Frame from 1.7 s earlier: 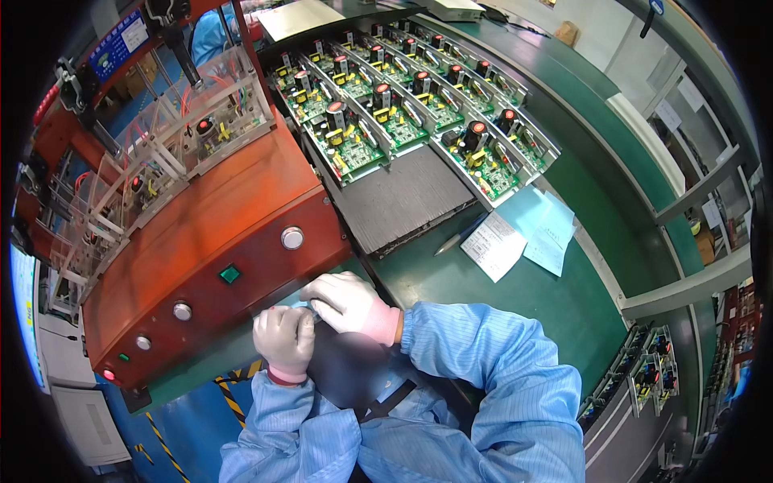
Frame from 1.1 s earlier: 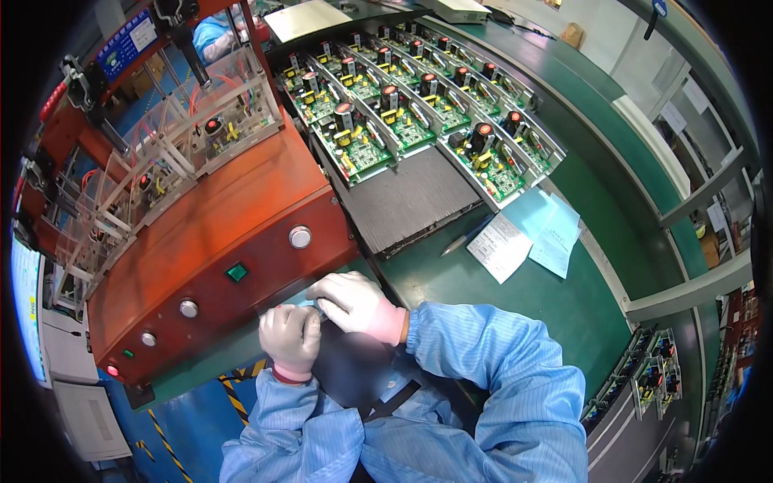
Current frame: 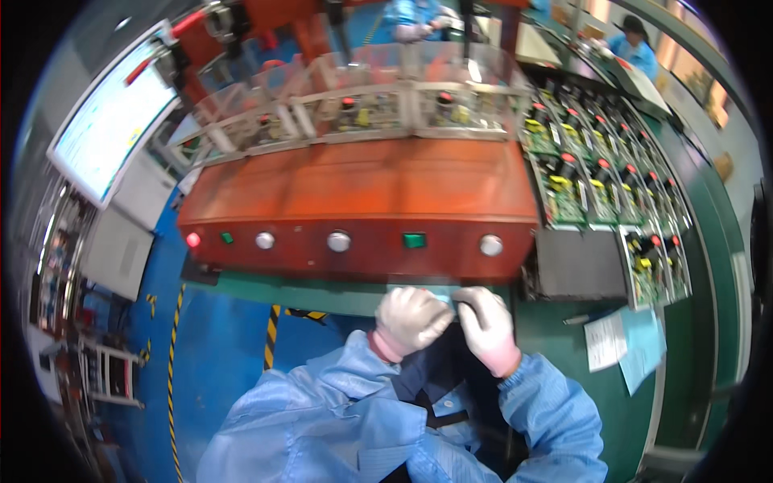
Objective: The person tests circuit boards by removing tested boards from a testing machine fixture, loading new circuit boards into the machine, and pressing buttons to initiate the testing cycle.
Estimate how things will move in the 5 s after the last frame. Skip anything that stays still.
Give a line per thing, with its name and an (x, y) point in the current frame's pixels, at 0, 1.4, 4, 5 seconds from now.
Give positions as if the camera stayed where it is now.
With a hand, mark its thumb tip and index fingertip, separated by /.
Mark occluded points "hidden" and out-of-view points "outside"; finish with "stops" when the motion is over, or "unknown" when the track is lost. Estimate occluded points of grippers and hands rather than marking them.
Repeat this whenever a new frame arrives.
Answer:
left hand: (448, 315)/(443, 307) (249, 225)/(228, 194) (425, 304)/(418, 302) (418, 304)/(411, 301)
right hand: (461, 309)/(456, 297) (479, 310)/(470, 300) (459, 312)/(454, 302) (452, 309)/(449, 299)

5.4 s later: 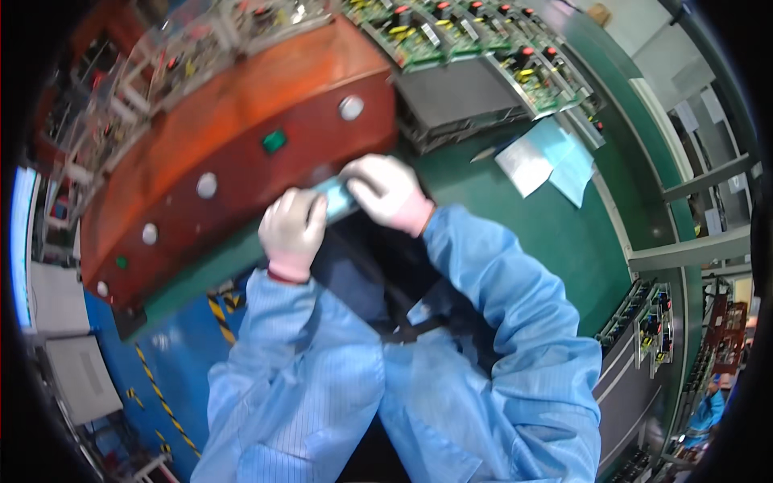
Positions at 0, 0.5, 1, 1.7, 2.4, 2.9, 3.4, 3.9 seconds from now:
left hand: (322, 202)/(316, 200) (331, 198)/(323, 203) (332, 198)/(324, 202) (330, 199)/(321, 202) (326, 205)/(320, 203) (344, 186)/(336, 196) (341, 182)/(330, 191) (317, 187)/(308, 189)
right hand: (354, 183)/(347, 173) (361, 187)/(352, 177) (362, 187)/(353, 179) (362, 183)/(351, 177) (358, 185)/(349, 179) (379, 168)/(368, 162) (369, 165)/(358, 161) (346, 178)/(333, 169)

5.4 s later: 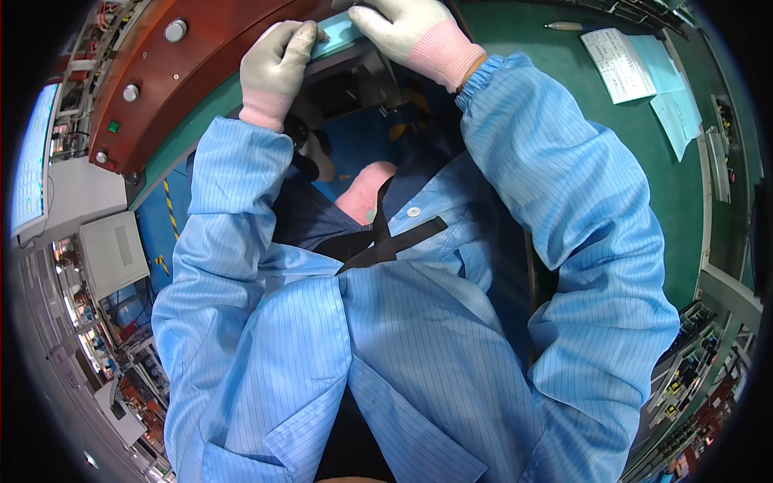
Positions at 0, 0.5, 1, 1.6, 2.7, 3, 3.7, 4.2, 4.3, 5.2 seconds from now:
left hand: (312, 29)/(320, 38) (313, 30)/(322, 39) (313, 36)/(320, 42) (312, 45)/(323, 53) (351, 48)/(350, 50) (352, 46)/(351, 49) (327, 61)/(327, 60) (327, 58)/(329, 58) (329, 56)/(330, 58) (338, 70)/(334, 56)
right hand: (355, 12)/(343, 5) (353, 13)/(342, 3) (352, 11)/(337, 7) (370, 25)/(355, 13) (431, 42)/(413, 33) (431, 41)/(413, 31) (314, 61)/(278, 55) (305, 116)/(282, 99) (304, 116)/(280, 98) (316, 84)/(302, 78)

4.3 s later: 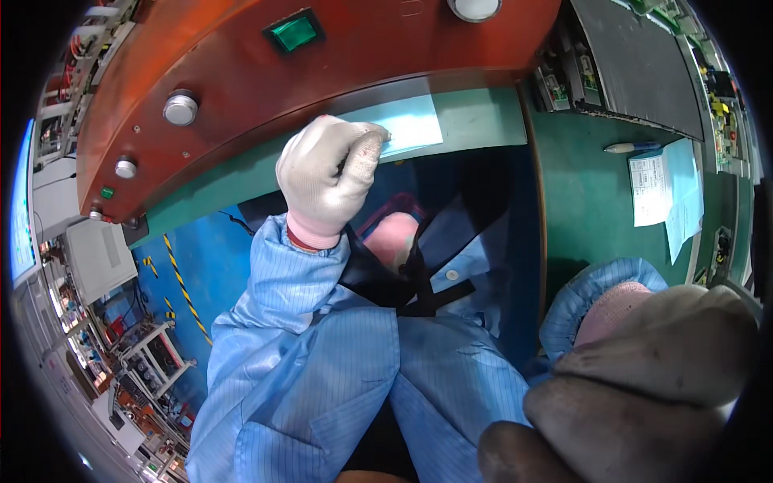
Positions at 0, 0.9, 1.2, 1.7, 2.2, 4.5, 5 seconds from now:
left hand: (381, 140)/(379, 138) (383, 147)/(380, 129) (397, 143)/(389, 131) (407, 135)/(396, 119) stops
right hand: (423, 336)/(410, 335) (372, 189)/(358, 180) (402, 167)/(386, 174) (409, 153)/(399, 166) unknown

